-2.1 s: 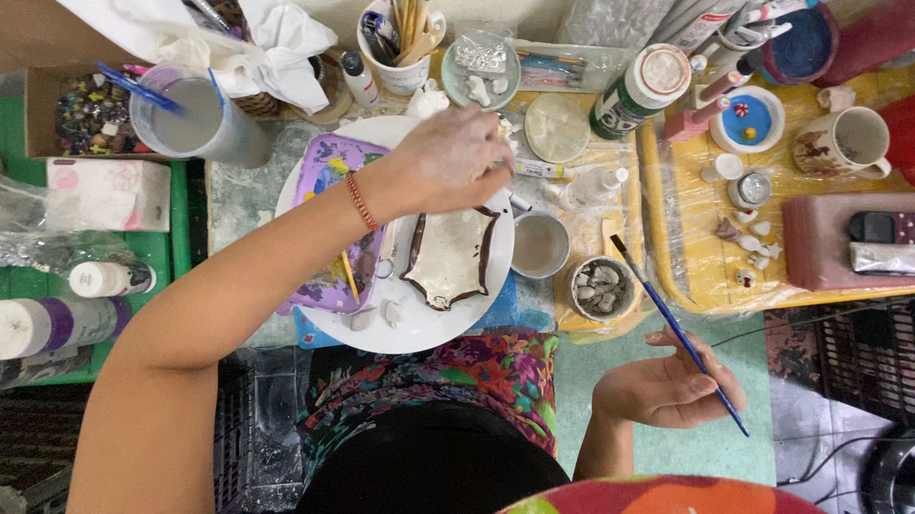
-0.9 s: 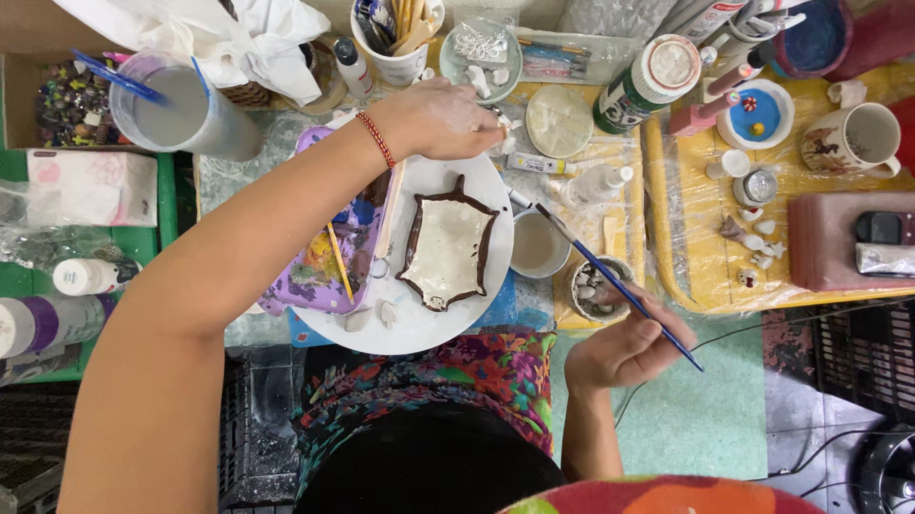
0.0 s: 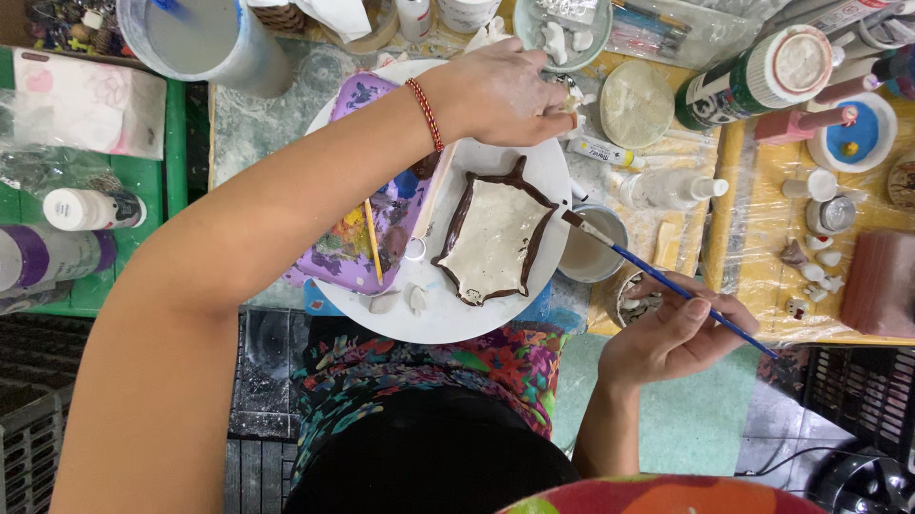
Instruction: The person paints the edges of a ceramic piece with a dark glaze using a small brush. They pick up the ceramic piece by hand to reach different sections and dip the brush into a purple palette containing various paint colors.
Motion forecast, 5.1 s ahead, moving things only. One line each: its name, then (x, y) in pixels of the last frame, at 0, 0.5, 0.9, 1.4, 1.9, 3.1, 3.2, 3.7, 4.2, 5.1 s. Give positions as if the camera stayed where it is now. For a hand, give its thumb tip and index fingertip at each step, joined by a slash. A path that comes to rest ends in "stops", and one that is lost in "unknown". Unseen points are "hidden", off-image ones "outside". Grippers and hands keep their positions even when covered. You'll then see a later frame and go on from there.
blue-handled paintbrush: (669, 284) (659, 265) (645, 252) (647, 229) (663, 219) (595, 192) (612, 201) (683, 218) (642, 233) (624, 244)
left hand: (562, 126)/(536, 115) (566, 128)/(537, 115) (554, 127)/(574, 76) (537, 311)/(462, 211) (344, 305)/(417, 239) (500, 321)/(449, 286) (506, 326)/(461, 284) (522, 315)/(473, 285) (519, 311)/(471, 286) (519, 307)/(468, 286)
right hand: (709, 307)/(710, 298) (697, 286)/(686, 278) (680, 272)/(672, 256) (691, 236)/(678, 232) (669, 222)/(674, 211) (611, 190)/(598, 194) (635, 204)/(618, 209) (666, 212)/(674, 212) (609, 219)/(635, 215) (590, 224)/(619, 217)

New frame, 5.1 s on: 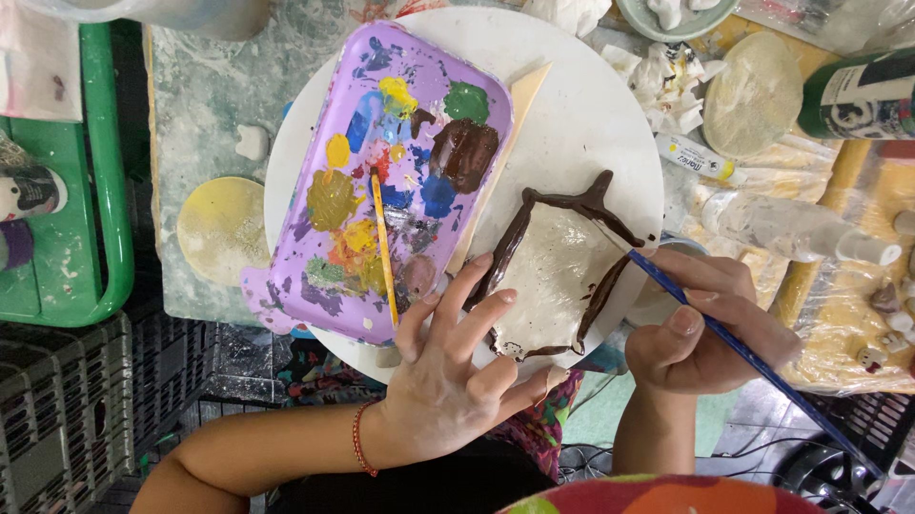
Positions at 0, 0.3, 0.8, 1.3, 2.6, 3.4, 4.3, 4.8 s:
blue-handled paintbrush: (735, 343) (726, 347) (726, 365) (729, 369) (727, 363) (713, 367) (732, 326) (727, 337)
right hand: (692, 305)/(727, 295) (681, 304)/(722, 302) (672, 320)/(716, 311) (678, 323)/(721, 317) (689, 325)/(729, 324) (685, 327)/(719, 334) (702, 301)/(733, 288) (687, 295)/(721, 294)

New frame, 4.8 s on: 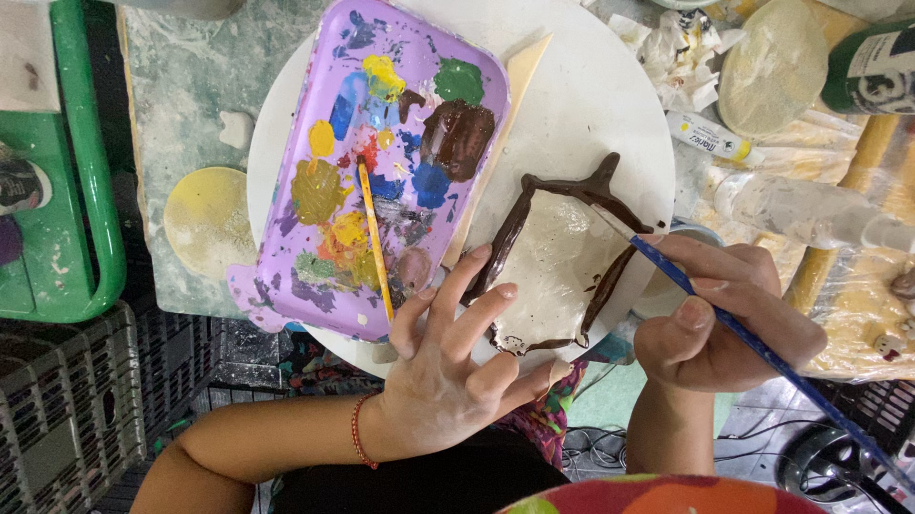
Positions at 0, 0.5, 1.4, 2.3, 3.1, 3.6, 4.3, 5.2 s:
blue-handled paintbrush: (743, 334) (727, 352) (722, 344) (732, 347) (714, 358) (697, 373) (605, 352) (599, 369)
brown-edged ceramic dish: (559, 261) (559, 262) (559, 262) (561, 262) (560, 263) (573, 270) stops
right hand: (700, 289)/(738, 287) (673, 302)/(721, 298) (684, 313)/(725, 308) (686, 300)/(727, 297) (671, 318)/(721, 322) (703, 378)/(728, 356) (598, 368)/(632, 355) (605, 378)/(610, 359)

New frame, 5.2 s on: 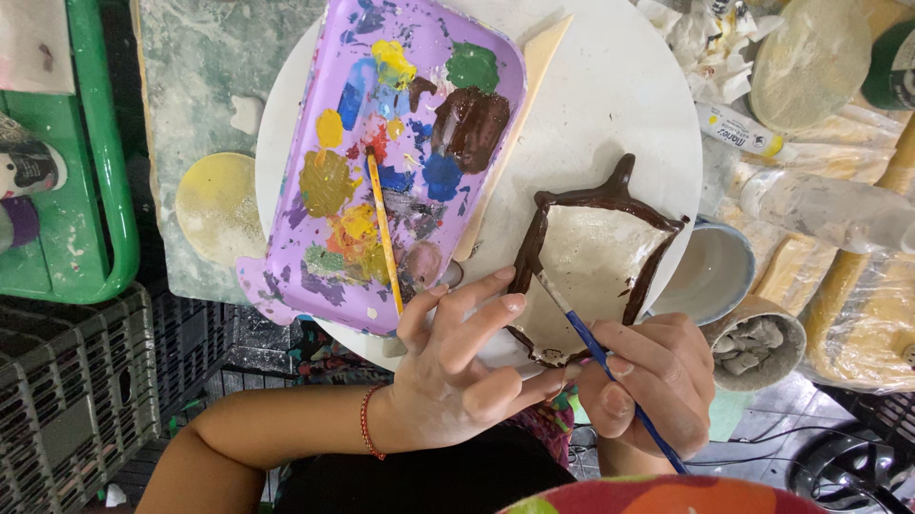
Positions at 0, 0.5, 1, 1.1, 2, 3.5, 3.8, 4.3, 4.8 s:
blue-handled paintbrush: (615, 374) (609, 383) (603, 387) (600, 392) (610, 379) (586, 398) (635, 404) (730, 390) (707, 400)
right hand: (621, 385)/(626, 364) (621, 395)/(625, 375) (624, 409)/(637, 391) (621, 413)/(634, 392) (611, 378)/(616, 362) (584, 396)/(604, 410) (699, 433)/(699, 414) (754, 429)/(771, 414) (731, 416)/(732, 397)

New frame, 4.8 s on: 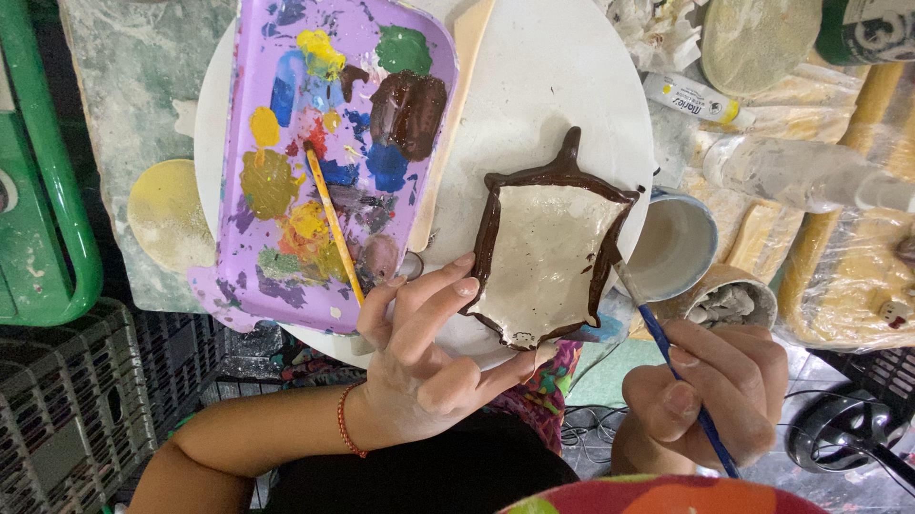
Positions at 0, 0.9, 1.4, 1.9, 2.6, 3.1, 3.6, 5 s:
blue-handled paintbrush: (675, 366) (691, 400) (667, 373) (656, 386) (655, 390) (654, 401) (664, 400) (719, 422)
right hand: (698, 380)/(700, 361) (746, 420)/(747, 408) (692, 387)/(696, 372) (684, 399)/(687, 389) (691, 427)/(688, 396) (674, 386)/(689, 407) (706, 423)/(698, 417) (742, 415)/(736, 398)

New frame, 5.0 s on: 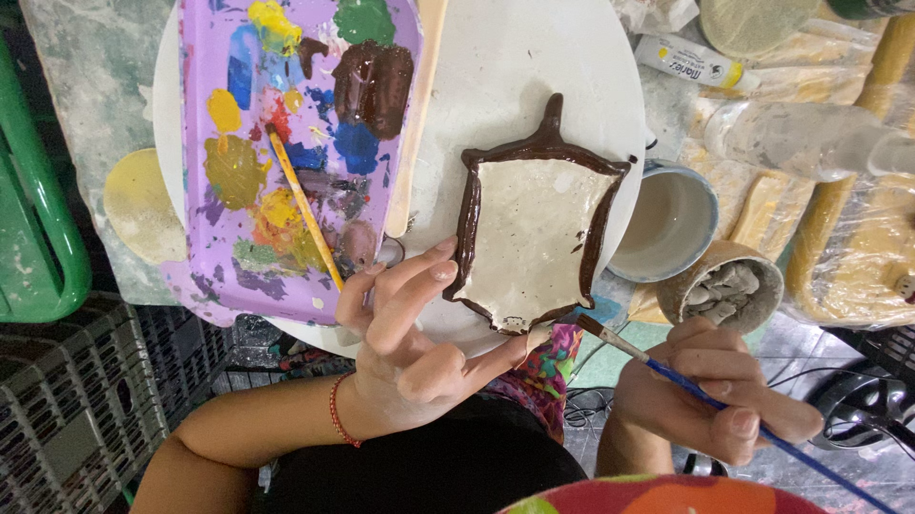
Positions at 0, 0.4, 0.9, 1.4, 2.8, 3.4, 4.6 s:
blue-handled paintbrush: (729, 413) (680, 405) (693, 406) (698, 408) (721, 382) (718, 373) (708, 359)
right hand: (754, 406)/(748, 387) (718, 419)/(705, 396) (714, 404)/(698, 383) (713, 407)/(703, 381) (738, 367)/(723, 341) (752, 364)/(726, 349) (722, 357)/(712, 333)

